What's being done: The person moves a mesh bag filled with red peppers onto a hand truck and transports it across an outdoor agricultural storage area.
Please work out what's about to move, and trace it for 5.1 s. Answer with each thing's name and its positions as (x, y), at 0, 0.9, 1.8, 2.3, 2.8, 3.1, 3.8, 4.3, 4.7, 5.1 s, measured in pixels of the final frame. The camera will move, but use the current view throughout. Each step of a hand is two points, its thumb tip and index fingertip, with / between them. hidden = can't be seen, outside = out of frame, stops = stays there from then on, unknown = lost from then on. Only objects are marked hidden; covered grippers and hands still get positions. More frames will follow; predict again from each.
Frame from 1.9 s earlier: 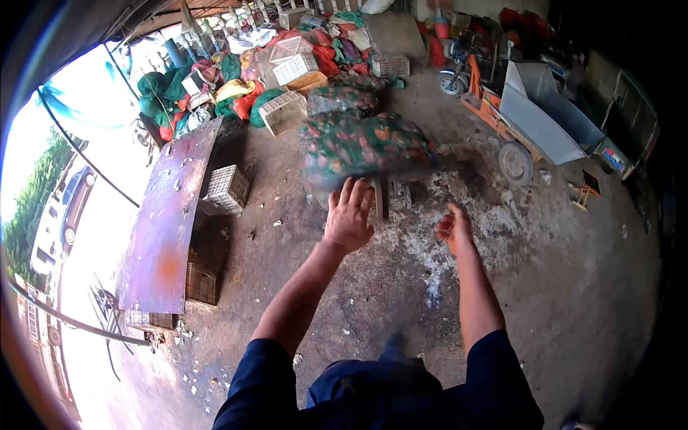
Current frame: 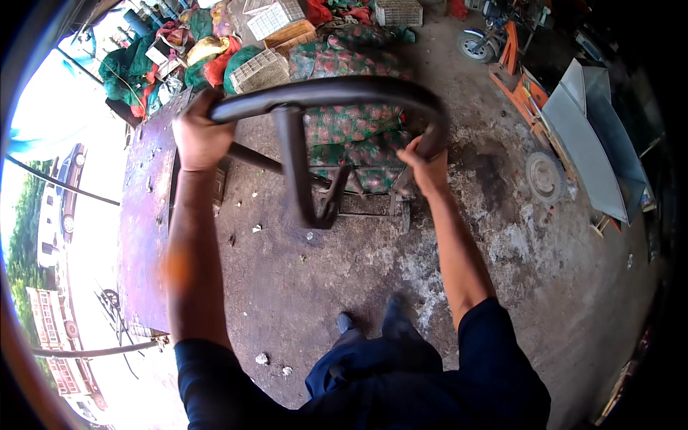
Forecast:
dark metal hand truck: (333, 161) (386, 153) (375, 301) (362, 362) outside outside outside outside outside outside
green mesh bag of red peppers: (360, 163) (361, 158) (354, 274) (370, 174) stops
left hand: (238, 106)/(233, 98) (305, 82)/(298, 75) (262, 281)/(255, 271) (330, 339)/(328, 333) (380, 410)/(377, 409) outside outside outside outside outside
right hand: (407, 149)/(414, 150) (452, 116)/(457, 115) (445, 218)/(455, 213) (353, 338)/(365, 328) (365, 406)/(378, 389) (385, 429)/(388, 425) outside outside outside outside

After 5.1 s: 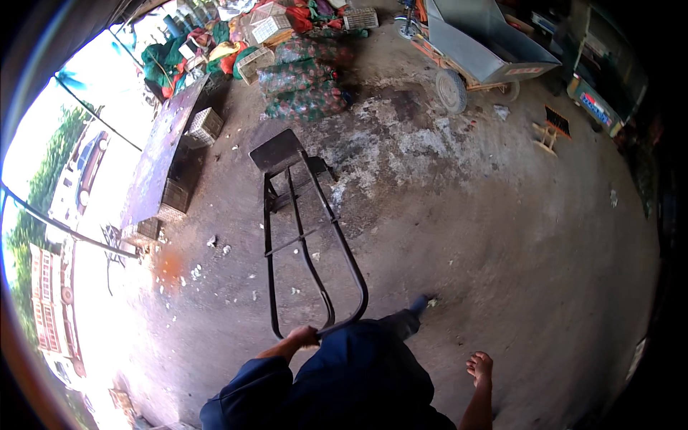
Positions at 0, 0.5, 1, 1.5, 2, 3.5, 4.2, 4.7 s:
dark metal hand truck: (301, 231) (339, 224) (390, 155) (377, 120) (345, 99) (173, 183) (131, 243) (111, 274)
left hand: (319, 345)/(316, 339) (394, 329)/(389, 326) (465, 207)/(457, 203) (471, 123)/(461, 120) (422, 88)/(411, 87) (215, 155)/(211, 156) (155, 247)/(151, 252) (204, 301)/(207, 303)
right hand: (474, 359)/(475, 354) (537, 291)/(536, 289) (511, 172)/(505, 168) (457, 91)/(448, 103) (402, 68)/(401, 81) (209, 139)/(211, 150) (146, 199)/(151, 209) (121, 244)/(125, 252)

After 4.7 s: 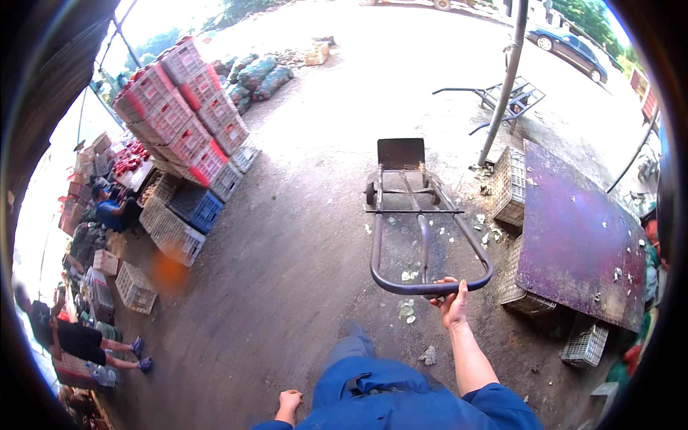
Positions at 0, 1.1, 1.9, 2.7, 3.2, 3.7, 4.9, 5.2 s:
dark metal hand truck: (419, 211) (398, 58) (401, 34) (438, 30) (464, 33) (489, 34) (540, 51) (551, 53)
left hand: (300, 394)/(300, 393) (312, 171)/(312, 173) (349, 68)/(349, 69) (373, 65)/(373, 67) (406, 51)/(406, 52) (434, 54)/(433, 56) (497, 52)/(497, 53) (520, 50)/(519, 51)
right hand: (466, 283)/(448, 281) (411, 71)/(402, 78) (384, 36)/(383, 41) (424, 34)/(424, 36) (448, 33)/(447, 35) (480, 37)/(479, 38) (540, 53)/(539, 54) (550, 55)/(549, 56)

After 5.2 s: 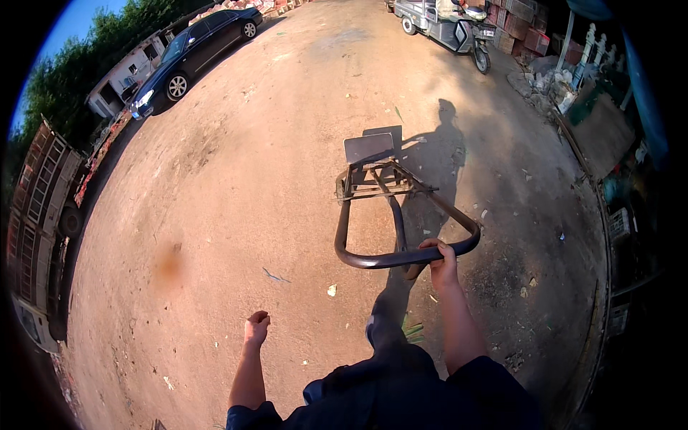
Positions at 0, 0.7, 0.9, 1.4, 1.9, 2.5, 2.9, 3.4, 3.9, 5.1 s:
dark metal hand truck: (389, 195) (361, 72) (356, 60) (343, 33) (329, 24) (322, 14) (319, 10) (320, 5) (321, 2) outside
left hand: (271, 320)/(269, 316) (307, 220)/(306, 223) (304, 140)/(302, 142) (315, 127)/(314, 130) (308, 66)/(307, 68) (309, 73)/(309, 75) (297, 47)/(297, 49) (297, 45)/(297, 47) (300, 34)/(300, 35) (316, 12)/(316, 13)
right hand: (442, 245)/(428, 245) (409, 82)/(397, 88) (399, 67)/(390, 71) (362, 40)/(356, 45) (343, 31)/(339, 35) (328, 20)/(325, 22) (323, 15)/(321, 16) (322, 9)/(321, 10) (325, 6)/(324, 7) outside

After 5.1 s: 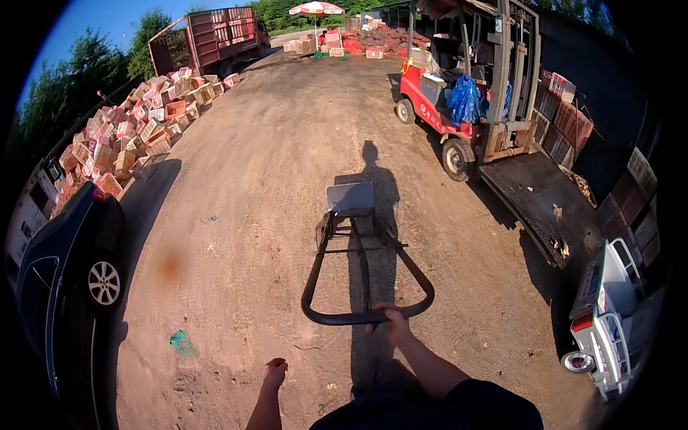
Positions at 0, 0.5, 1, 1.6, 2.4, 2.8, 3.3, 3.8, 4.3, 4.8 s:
dark metal hand truck: (360, 248) (349, 148) (340, 106) (344, 84) (347, 65) (351, 60) (349, 55) (353, 51) (358, 47) (365, 48)
left hand: (286, 367)/(284, 363) (291, 336)/(291, 339) (278, 203)/(277, 204) (296, 175)/(295, 179) (308, 107)/(307, 108) (314, 114)/(313, 115) (330, 77)/(329, 78) (323, 88)/(322, 89) (334, 84)/(333, 85) (339, 69)/(339, 69)
right hand: (386, 311)/(376, 309) (365, 182)/(357, 183) (358, 123)/(352, 125) (354, 96)/(351, 97) (359, 70)/(355, 72) (364, 64)/(360, 66) (351, 61)/(349, 63) (350, 56)/(348, 58) (358, 51)/(357, 53) (362, 51)/(361, 52)

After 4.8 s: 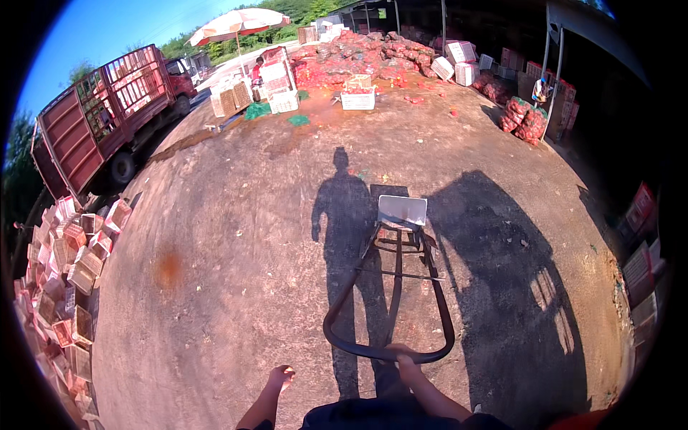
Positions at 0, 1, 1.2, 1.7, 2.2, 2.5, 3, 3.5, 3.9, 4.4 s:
dark metal hand truck: (398, 273) (407, 168) (412, 161) (423, 150) (403, 126) (394, 109) (390, 91) (388, 76) (389, 64) (390, 54)
left hand: (293, 374)/(292, 373) (343, 255)/(340, 252) (378, 226)/(373, 213) (416, 206)/(409, 201) (386, 168)/(384, 164) (375, 139)/(374, 136) (361, 107)/(361, 104) (364, 88)/(363, 85) (373, 73)/(371, 72) (374, 61)/(374, 60)
right hand: (396, 356)/(387, 349) (450, 218)/(439, 223) (454, 209)/(442, 215) (445, 204)/(434, 207) (440, 162)/(429, 167) (436, 137)/(430, 139) (408, 112)/(405, 114) (404, 93)/(402, 95) (407, 76)/(405, 78) (405, 61)/(404, 62)

